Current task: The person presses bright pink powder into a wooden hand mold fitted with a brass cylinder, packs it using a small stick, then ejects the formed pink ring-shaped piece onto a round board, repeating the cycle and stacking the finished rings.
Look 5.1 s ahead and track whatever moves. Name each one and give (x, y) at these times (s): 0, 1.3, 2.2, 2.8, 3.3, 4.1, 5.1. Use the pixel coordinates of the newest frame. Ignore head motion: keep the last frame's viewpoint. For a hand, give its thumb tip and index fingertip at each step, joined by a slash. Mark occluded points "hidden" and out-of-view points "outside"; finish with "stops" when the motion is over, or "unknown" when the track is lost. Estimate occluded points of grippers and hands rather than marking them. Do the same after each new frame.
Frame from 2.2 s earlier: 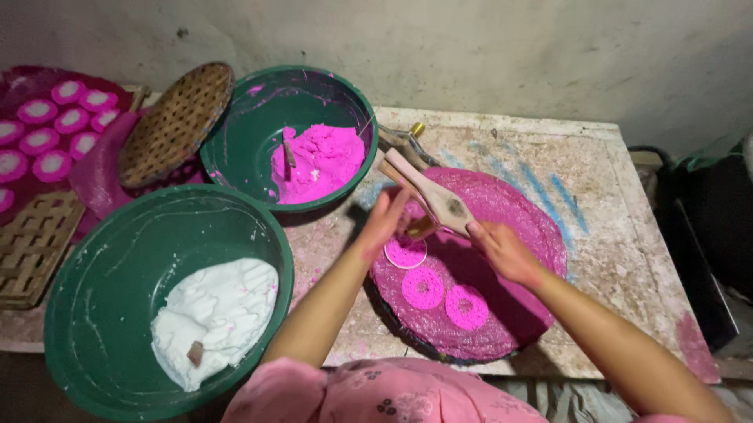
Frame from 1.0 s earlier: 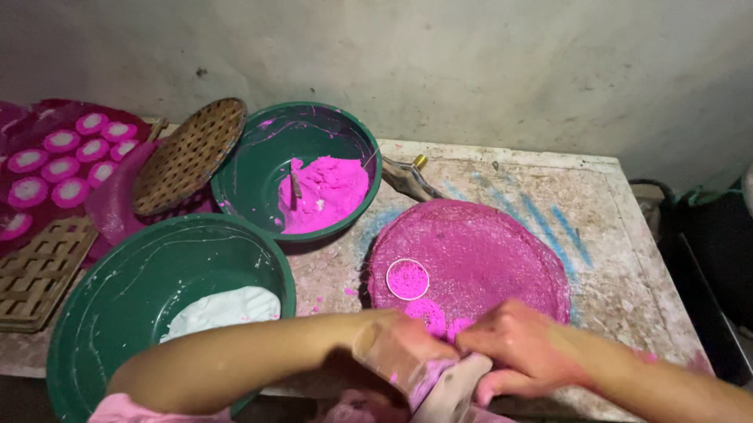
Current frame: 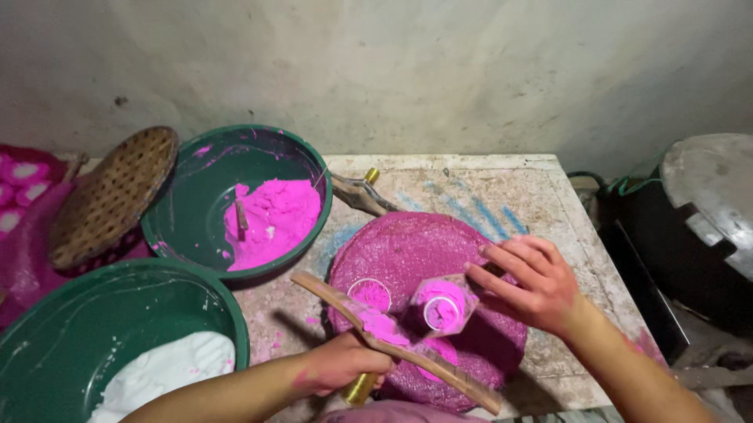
wooden hand press with brass cylinder: (400, 331) (329, 292) (290, 331) (295, 349) (165, 307) (179, 294) (178, 286)
thin white ring: (369, 296) (369, 296) (392, 268) (407, 266) stops
small pink dough piece: (371, 297) hidden hidden (394, 287) (393, 284) (382, 284) (335, 219)
left hand: (389, 368)/(397, 365) (336, 329)/(338, 326) (258, 349)/(228, 324) (265, 366)/(248, 331) (179, 340)/(216, 284) (188, 315)/(224, 267) (187, 309)/(225, 262)
right hand: (485, 292)/(476, 269) (424, 289)/(420, 282) (385, 290)/(394, 235) (399, 293)/(392, 278) (396, 279)/(395, 275) (387, 293)/(381, 280) (357, 191)/(339, 204)

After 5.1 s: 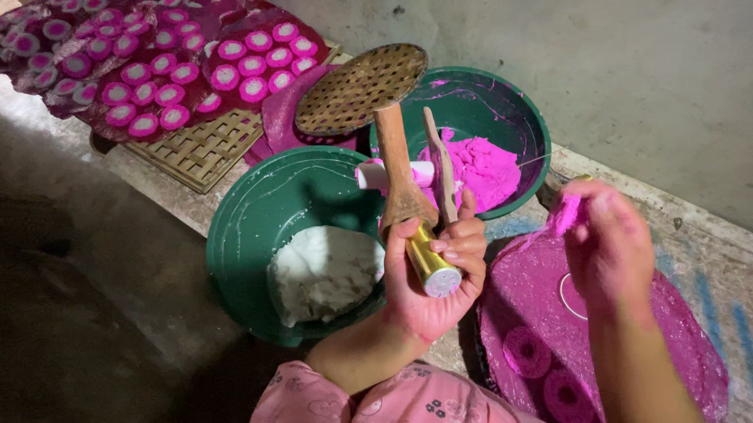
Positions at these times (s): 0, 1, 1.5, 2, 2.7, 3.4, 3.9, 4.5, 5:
wooden hand press with brass cylinder: (414, 197) (384, 217) (366, 219) (350, 208) (386, 241) (402, 223) (400, 226) stops
thin bamboo skewer: (532, 160) (532, 157) (529, 158) (615, 170) (386, 297) (393, 275) stops
left hand: (411, 219)/(459, 199) (400, 242)/(413, 230) (390, 244)/(394, 238) (364, 224)/(342, 204) (376, 241)/(337, 208) (394, 226)/(361, 187) (390, 228)/(359, 188) (393, 234)/(360, 193) (392, 230)/(364, 191)
right hand: (603, 197)/(570, 199) (560, 130)/(551, 130) (543, 144)/(538, 141) (713, 173)/(699, 176) (444, 357)/(437, 342) (435, 333)/(423, 318) (419, 344)/(419, 322) (411, 361)/(415, 326) (440, 323)/(418, 319)

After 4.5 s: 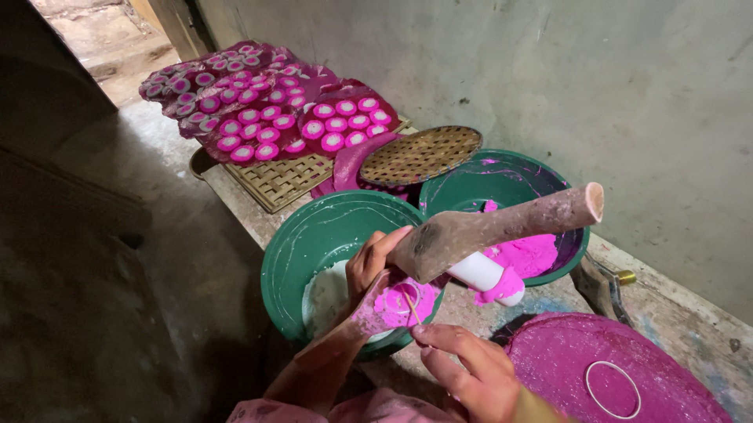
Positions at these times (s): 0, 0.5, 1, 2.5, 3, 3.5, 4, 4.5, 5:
right hand: (419, 387)/(429, 352) (453, 361)/(433, 346) (455, 341)/(441, 341) (463, 354)/(447, 347) (440, 374)/(435, 350) (454, 365)/(453, 353) (438, 385)/(441, 351) (427, 400)/(453, 366) (432, 387)/(444, 352)

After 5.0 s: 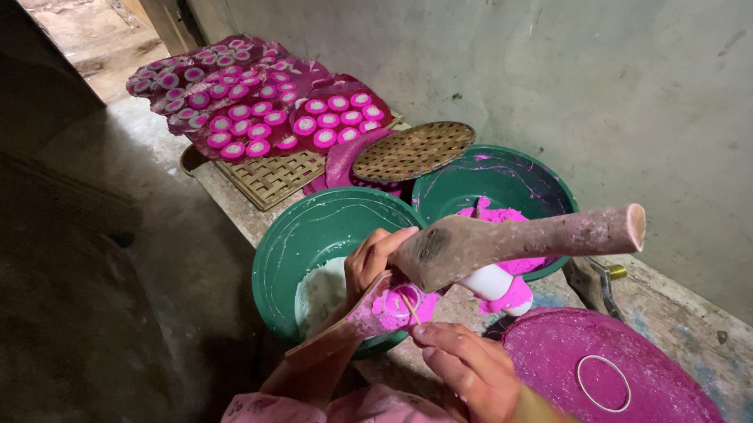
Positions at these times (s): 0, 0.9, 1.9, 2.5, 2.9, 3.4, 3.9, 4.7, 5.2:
wooden hand press with brass cylinder: (431, 276) (429, 267) (425, 273) (421, 266) (416, 267) (419, 271) (419, 271) (342, 236) (315, 261)
thin bamboo skewer: (412, 311) (416, 304) (410, 307) (406, 306) (398, 310) (401, 308) (402, 307) (543, 233) (582, 250)
left hand: (423, 271)/(410, 227) (429, 267)/(410, 223) (421, 269)/(404, 226) (423, 267)/(403, 226) (416, 266)/(396, 225) (418, 266)/(400, 225) (418, 267)/(400, 226) (358, 258)/(348, 242) (325, 280)/(317, 263)
right hand: (422, 386)/(433, 351) (442, 364)/(440, 345) (429, 368)/(431, 349) (436, 358)/(428, 345) (405, 393)/(431, 361) (416, 384)/(429, 353) (415, 382)/(433, 353) (596, 262)/(607, 260) (581, 302)/(598, 285)

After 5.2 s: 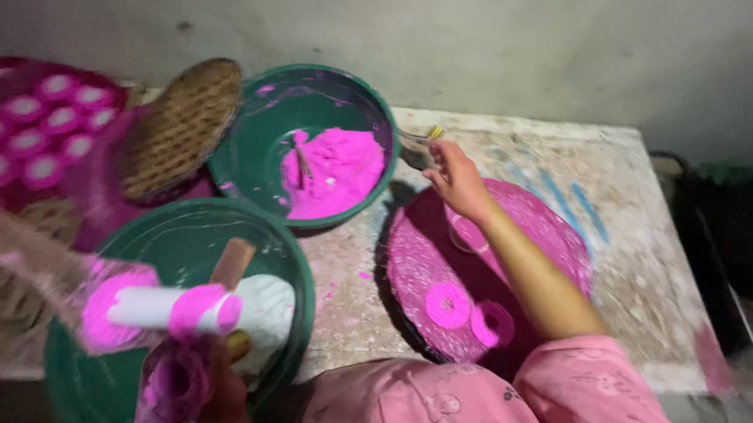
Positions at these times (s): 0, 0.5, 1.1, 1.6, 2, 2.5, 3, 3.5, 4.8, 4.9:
wooden hand press with brass cylinder: (165, 329) (238, 284) (185, 315) (212, 197) (252, 161) (266, 158) (251, 145) (298, 166) (294, 159) (306, 163)
thin white ring: (469, 233) (449, 238) (430, 261) stops
thin bamboo skewer: (407, 134) hidden hidden hidden hidden (373, 158) stops
flat wooden spatula stick: (302, 165) (302, 165) (302, 165) (307, 151) (317, 149) (329, 170) (341, 194) (313, 174) (346, 164) (329, 159)
left hand: (195, 337)/(170, 327) (269, 305)/(259, 287) (234, 331)/(222, 313) (242, 231)/(236, 219) (272, 175)/(264, 160) (283, 166)/(270, 150) (270, 155)/(256, 141) (320, 174)/(316, 154) (293, 171)/(267, 129) (310, 182)/(286, 137)
right hand: (429, 177)/(433, 154) (468, 239)/(472, 231) (445, 254)/(446, 243) (305, 163)/(304, 149) (334, 156)/(338, 154) (319, 192)/(321, 189) (364, 204)/(345, 194) (352, 178)/(342, 169) (356, 165)/(359, 165) (350, 175)/(348, 171)

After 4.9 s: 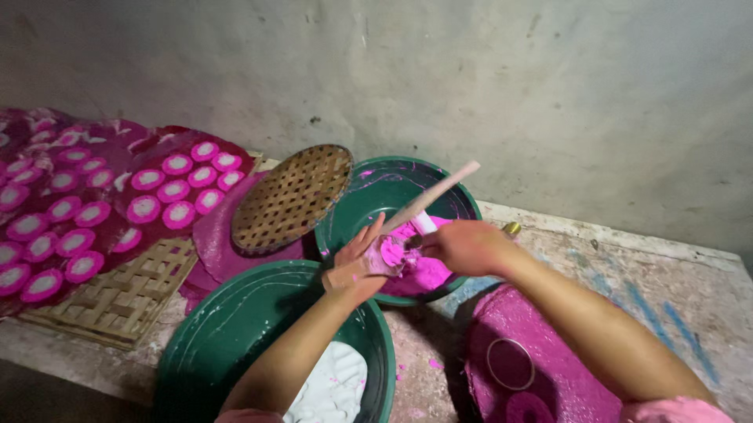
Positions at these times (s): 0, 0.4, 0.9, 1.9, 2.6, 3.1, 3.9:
wooden hand press with brass cylinder: (391, 241) (368, 252) (371, 238) (455, 295) (533, 413) outside outside
flat wooden spatula stick: (416, 242) (433, 253) (406, 254) stops
left hand: (391, 259)/(378, 216) (379, 271)/(369, 237) (377, 247)/(371, 223) (444, 336)/(460, 310) outside/(543, 411) (460, 346)/(436, 303) (471, 325)/(524, 295)
right hand: (434, 260)/(430, 255) (468, 265)/(448, 250) (444, 266)/(437, 257) (531, 249)/(514, 197) outside/(614, 413) outside outside

